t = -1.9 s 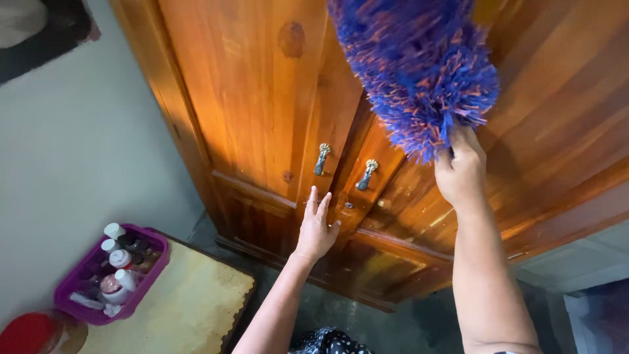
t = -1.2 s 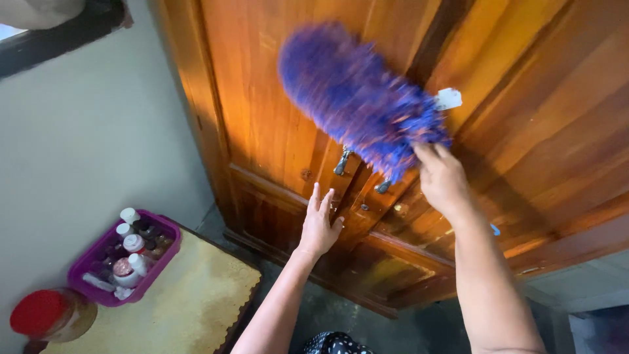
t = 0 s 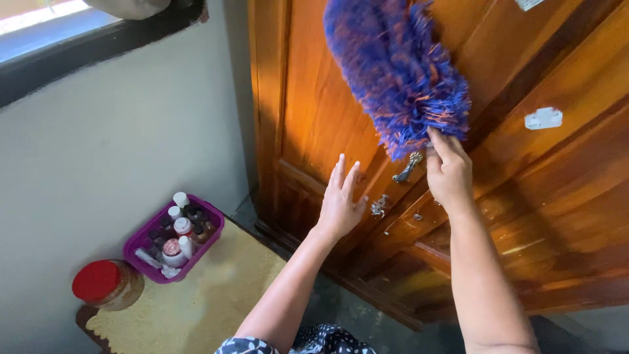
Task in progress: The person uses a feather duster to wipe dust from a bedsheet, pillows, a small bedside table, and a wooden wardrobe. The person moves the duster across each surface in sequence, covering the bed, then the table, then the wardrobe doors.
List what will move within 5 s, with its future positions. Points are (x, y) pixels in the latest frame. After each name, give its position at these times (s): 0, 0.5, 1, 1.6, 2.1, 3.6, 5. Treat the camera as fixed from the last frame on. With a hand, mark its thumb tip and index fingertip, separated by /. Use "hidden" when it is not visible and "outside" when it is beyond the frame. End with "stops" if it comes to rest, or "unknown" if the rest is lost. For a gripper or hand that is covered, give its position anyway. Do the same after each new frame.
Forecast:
blue and orange feather duster: (398, 79) (372, 66) (333, 60) (317, 82) (330, 89) (306, 109) (405, 44)
left hand: (364, 199)/(358, 163) (356, 193)/(348, 156) (368, 168)/(350, 136) (365, 176)/(351, 143) (359, 182)/(349, 149) (356, 190)/(347, 158) (369, 174)/(364, 142)
right hand: (430, 150)/(426, 130) (397, 143)/(393, 125) (368, 125)/(364, 106) (349, 132)/(350, 106) (363, 149)/(360, 134) (346, 148)/(344, 138) (397, 139)/(394, 131)

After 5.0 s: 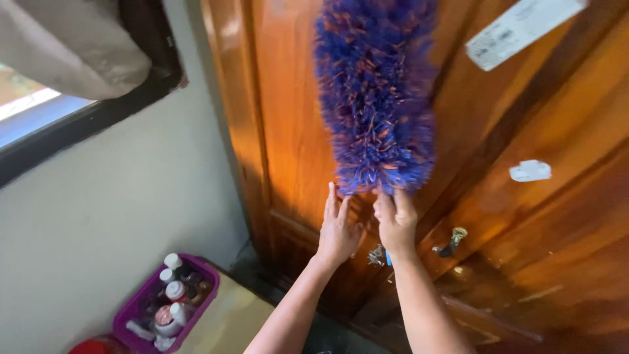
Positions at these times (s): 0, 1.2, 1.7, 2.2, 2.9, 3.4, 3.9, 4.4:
blue and orange feather duster: (377, 98) (508, 148) (536, 176) (577, 203) (575, 216) (616, 232) outside outside
left hand: (361, 227)/(351, 194) (391, 252)/(397, 212) (400, 256)/(399, 213) (444, 272)/(447, 227) (457, 277)/(464, 234) stops
right hand: (383, 192)/(379, 184) (463, 236)/(456, 227) (480, 256)/(466, 252) (508, 276)/(507, 273) (525, 285)/(528, 276) (542, 285)/(533, 287) (555, 281)/(556, 282) (585, 299)/(573, 295)

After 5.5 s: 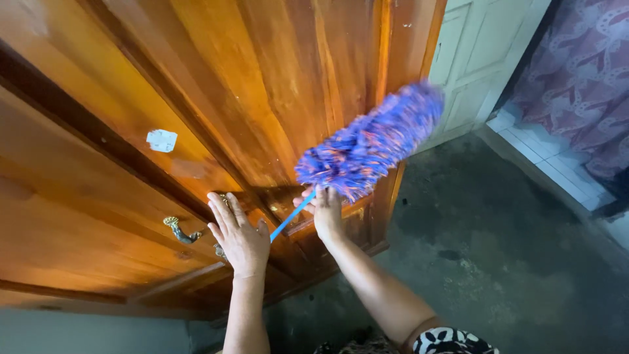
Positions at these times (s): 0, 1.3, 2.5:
blue and orange feather duster: (366, 148) (337, 197) (303, 228)
left hand: (261, 223)/(229, 195) (258, 232)/(234, 198) (251, 237)/(235, 204)
right hand: (319, 183)/(316, 186) (298, 226)/(292, 230) (267, 253)/(261, 254)

